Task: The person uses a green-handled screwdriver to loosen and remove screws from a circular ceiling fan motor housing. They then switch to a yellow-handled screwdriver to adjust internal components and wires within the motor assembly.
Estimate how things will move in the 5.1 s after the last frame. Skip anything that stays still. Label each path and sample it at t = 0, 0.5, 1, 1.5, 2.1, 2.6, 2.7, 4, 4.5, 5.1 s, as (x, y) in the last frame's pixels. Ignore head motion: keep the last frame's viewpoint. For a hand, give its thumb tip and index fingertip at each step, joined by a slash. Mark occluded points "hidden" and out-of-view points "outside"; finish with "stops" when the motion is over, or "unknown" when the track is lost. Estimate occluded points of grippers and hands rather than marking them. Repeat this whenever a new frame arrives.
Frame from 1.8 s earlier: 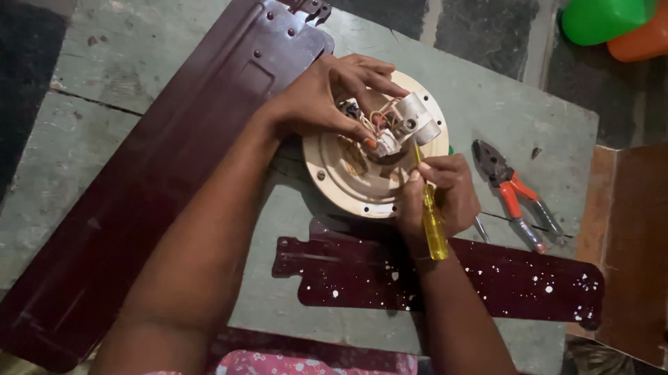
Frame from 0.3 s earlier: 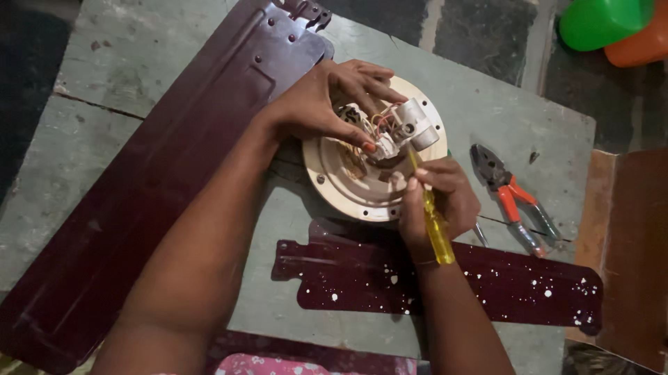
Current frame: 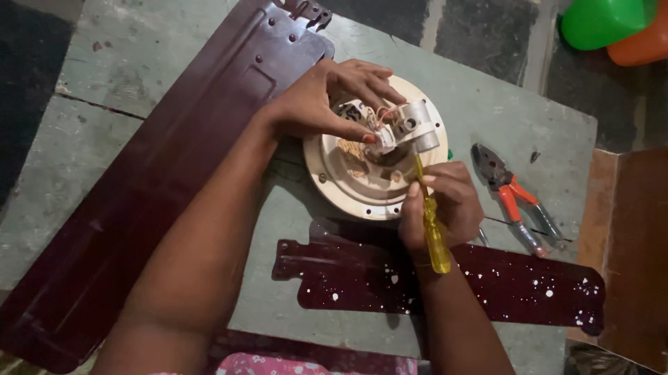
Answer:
yellow-handled screwdriver: (432, 227) (413, 223) (421, 227) (417, 223) (430, 226) (423, 214) (421, 213) (414, 210) (424, 218) (425, 222)
left hand: (367, 146)/(385, 117) (367, 137)/(392, 101) (368, 139)/(391, 103) (366, 139)/(390, 103) (367, 140)/(390, 104) (368, 140)/(390, 105) (369, 140)/(391, 105) (366, 144)/(388, 109) stops
right hand: (416, 183)/(426, 180) (391, 178)/(405, 177) (404, 199)/(410, 179) (392, 186)/(418, 198) (386, 200)/(420, 197) (381, 188)/(411, 181) (379, 188)/(410, 180) (374, 191)/(414, 173) (385, 202)/(421, 185) (387, 209)/(418, 188)

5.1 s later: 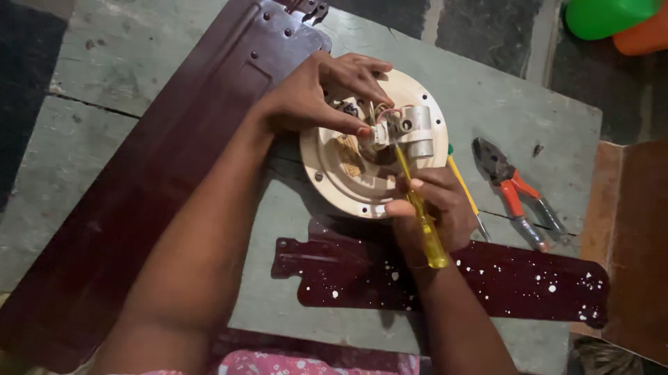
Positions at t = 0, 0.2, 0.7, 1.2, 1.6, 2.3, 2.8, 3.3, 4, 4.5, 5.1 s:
yellow-handled screwdriver: (424, 219) (418, 213) (425, 225) (435, 230) (432, 232) (435, 232) (425, 234) (421, 241) (426, 235) (413, 249) (423, 248)
left hand: (361, 139)/(383, 104) (363, 140)/(384, 105) (361, 139)/(382, 104) (362, 144)/(378, 113) (364, 144)/(382, 112) (361, 149)/(368, 124) (359, 153)/(365, 127) (360, 151)/(364, 125) (359, 150)/(360, 126) (357, 156)/(392, 91) (361, 152)/(391, 93)
right hand: (385, 206)/(416, 184) (377, 199)/(413, 177) (388, 211)/(417, 191) (411, 210)/(424, 195) (411, 214)/(420, 197) (413, 218)/(423, 198) (386, 217)/(413, 197) (384, 206)/(409, 203) (400, 199)/(411, 198) (380, 223)/(404, 210) (395, 220)/(414, 207)

